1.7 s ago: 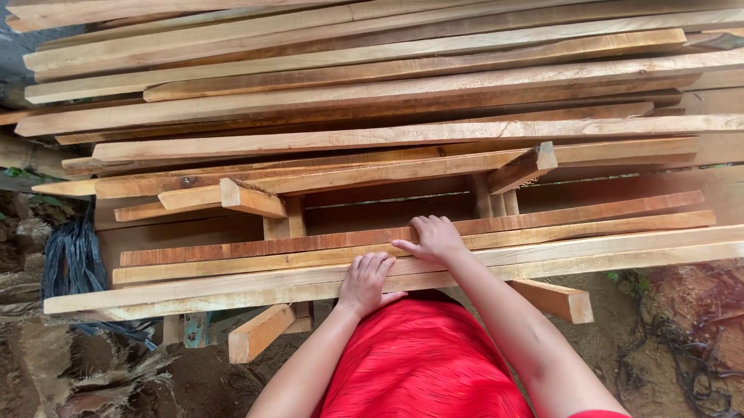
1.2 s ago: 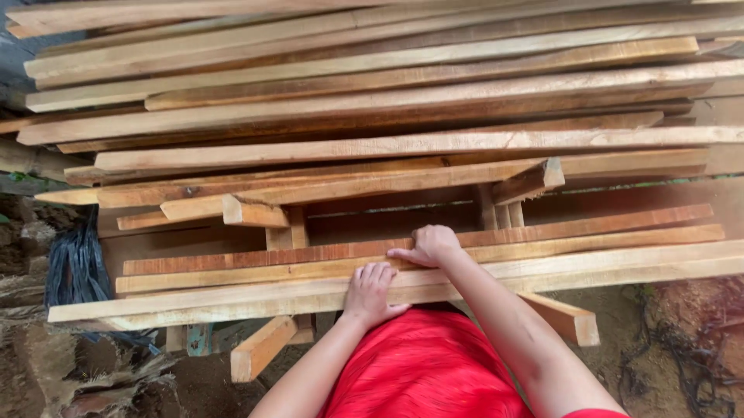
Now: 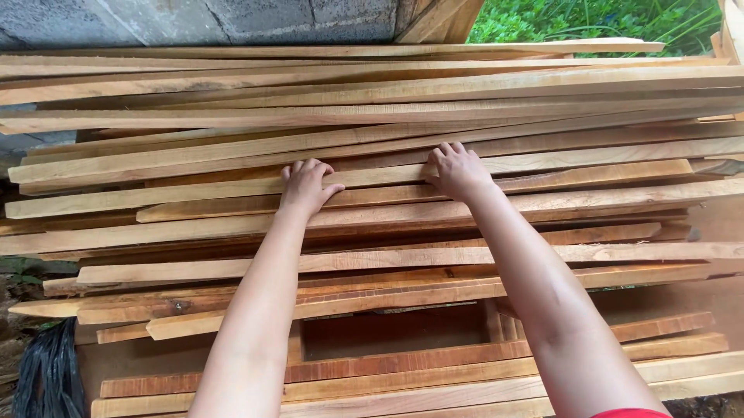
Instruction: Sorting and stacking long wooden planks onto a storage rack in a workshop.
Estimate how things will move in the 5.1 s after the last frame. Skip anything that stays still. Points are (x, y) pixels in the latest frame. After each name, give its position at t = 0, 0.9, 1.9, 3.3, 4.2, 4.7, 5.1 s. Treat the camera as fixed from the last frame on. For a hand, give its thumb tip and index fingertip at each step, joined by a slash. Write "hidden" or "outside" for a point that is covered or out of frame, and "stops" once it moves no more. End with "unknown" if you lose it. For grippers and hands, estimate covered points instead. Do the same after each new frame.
long pale wooden plank: (384, 176) (396, 218) (407, 360) (406, 369) (401, 373) (395, 366) (396, 369)
left hand: (344, 188)/(330, 171) (345, 230)/(338, 208) (361, 376)/(348, 352) (374, 394)/(356, 350) outside/(355, 356) stops
right hand: (428, 178)/(434, 159) (470, 225)/(478, 200) (440, 368)/(448, 346) (428, 377)/(444, 354) (418, 365)/(432, 337) (397, 351)/(435, 340) (415, 349)/(422, 323)

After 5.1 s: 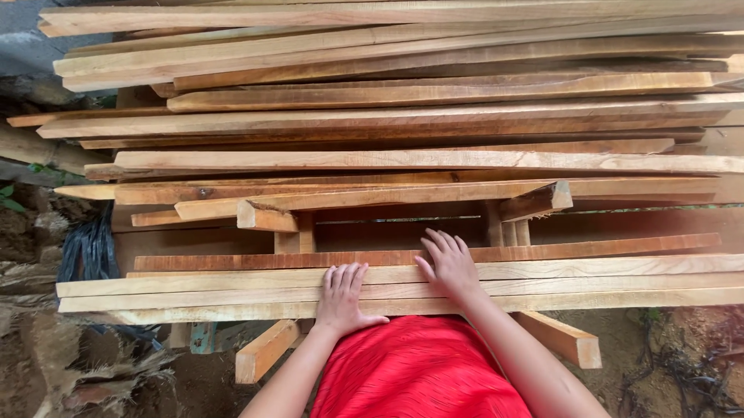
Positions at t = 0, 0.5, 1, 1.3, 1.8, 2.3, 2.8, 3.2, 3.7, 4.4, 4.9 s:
left hand: (385, 321)/(360, 264) (383, 298)/(360, 264) (381, 295)/(368, 261) (387, 296)/(371, 260) (384, 290)/(370, 261) (384, 293)/(368, 262) (396, 314)/(371, 261) (391, 316)/(372, 260) (390, 317)/(370, 262) (382, 179)/(379, 180) (336, 144)/(334, 128)
right hand: (417, 259)/(426, 237) (419, 284)/(431, 263) (418, 284)/(427, 266) (415, 276)/(424, 263) (407, 285)/(420, 264) (408, 283)/(419, 268) (407, 270)/(416, 261) (399, 254)/(427, 255) (385, 259)/(423, 258) (394, 187)/(400, 188) (427, 137)/(434, 124)

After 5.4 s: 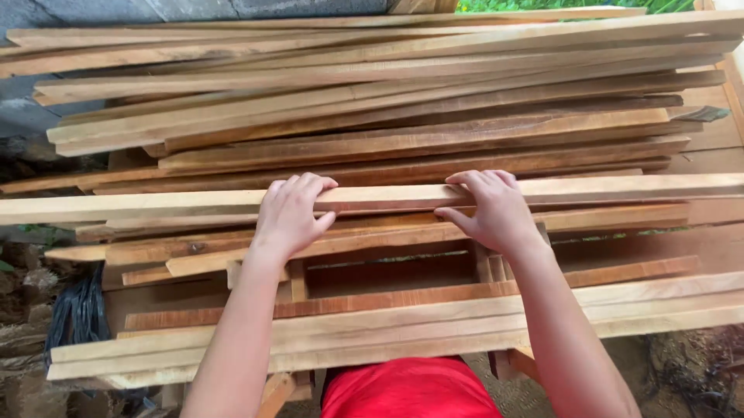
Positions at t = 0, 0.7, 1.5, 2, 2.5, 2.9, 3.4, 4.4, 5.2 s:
long pinkish wooden plank: (393, 197) (405, 294) (402, 298) (396, 296) stops
left hand: (332, 212)/(330, 186) (363, 306)/(358, 283) (375, 315)/(361, 284) (376, 318)/(362, 288) (375, 317)/(361, 287) (373, 321)/(361, 290) (373, 323)/(364, 287) (373, 322)/(359, 285) (392, 338)/(357, 284)
right hand: (439, 208)/(453, 183) (429, 296)/(433, 277) (413, 296)/(426, 283) (405, 299)/(418, 282) (400, 297)/(405, 277) (395, 302)/(405, 282) (394, 301)/(406, 282) (393, 296)/(395, 280) (400, 295)/(382, 285)

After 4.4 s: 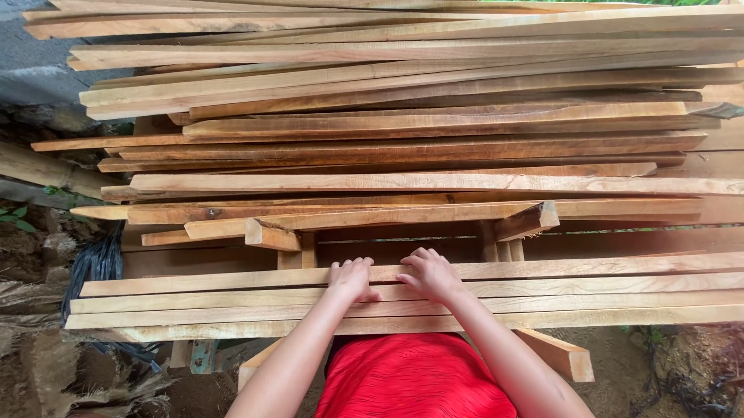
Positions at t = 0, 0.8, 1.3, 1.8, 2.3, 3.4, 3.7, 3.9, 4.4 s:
left hand: (378, 302)/(367, 265) (396, 318)/(365, 263) (394, 318)/(365, 267) (393, 304)/(369, 267) (388, 299)/(370, 267) (385, 292)/(368, 264) (385, 291)/(368, 260) (384, 290)/(366, 262) (386, 303)/(360, 266)
right hand: (400, 277)/(403, 262) (406, 277)/(389, 267) (395, 272)/(414, 276) (399, 302)/(407, 268) (397, 278)/(414, 265) (393, 279)/(406, 266) (397, 277)/(396, 263) (395, 267)/(406, 258) (411, 274)/(390, 262)

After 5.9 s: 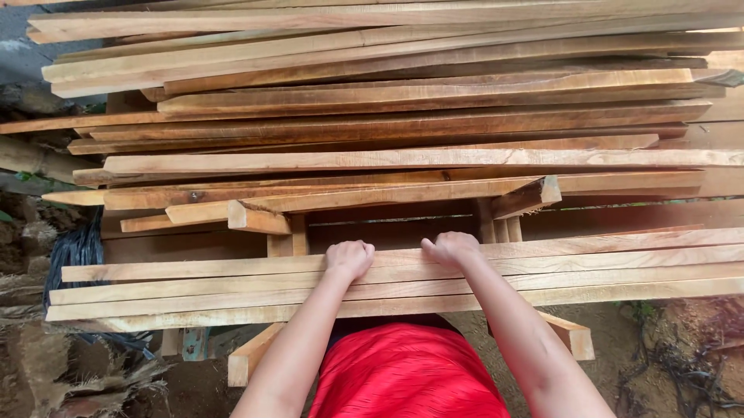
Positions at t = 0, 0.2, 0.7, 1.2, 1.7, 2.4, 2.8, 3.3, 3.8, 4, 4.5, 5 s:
long tan wooden plank: outside outside outside outside outside outside (406, 37) (404, 60) (421, 241) (423, 286) (411, 303) (412, 303)
slim peach wooden plank: hidden hidden hidden hidden hidden (402, 28) (406, 85) (400, 140) stops
slim beige wooden plank: (384, 15) (384, 15) (384, 15) (384, 15) (386, 24) (390, 34) (395, 97) (415, 136) stops
left hand: (366, 244)/(360, 257) (369, 245)/(363, 252) (360, 171)/(343, 147) (349, 72)/(335, 56) (328, 41)/outside (319, 28)/outside (335, 87)/(331, 28) (352, 84)/(313, 50) (374, 263)/(343, 236) (375, 304)/(347, 276) (359, 324)/(337, 302) (361, 316)/(354, 294)
right hand: (424, 242)/(441, 252) (421, 240)/(432, 247) (423, 167)/(435, 142) (435, 54)/(454, 20) (444, 28)/outside (464, 29)/outside (491, 79)/(492, 18) (489, 85)/(512, 38) (507, 257)/(517, 223) (501, 294)/(507, 264) (472, 312)/(477, 284) (454, 312)/(454, 287)

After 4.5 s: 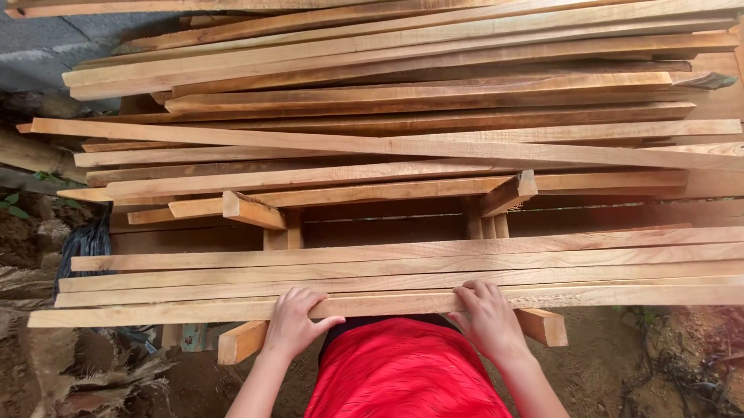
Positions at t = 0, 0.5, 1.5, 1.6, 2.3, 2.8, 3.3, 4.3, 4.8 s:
left hand: (342, 321)/(323, 300) (347, 316)/(342, 294) (354, 320)/(345, 296) (350, 320)/(344, 299) (351, 319)/(346, 296) (363, 321)/(350, 297) (381, 319)/(374, 293) (387, 251)/(377, 247) (338, 163)/(333, 144)
right hand: (452, 314)/(458, 288) (438, 315)/(437, 291) (425, 318)/(433, 296) (426, 316)/(431, 293) (420, 318)/(430, 294) (411, 315)/(424, 293) (399, 305)/(414, 284) (379, 226)/(390, 226) (418, 165)/(427, 146)

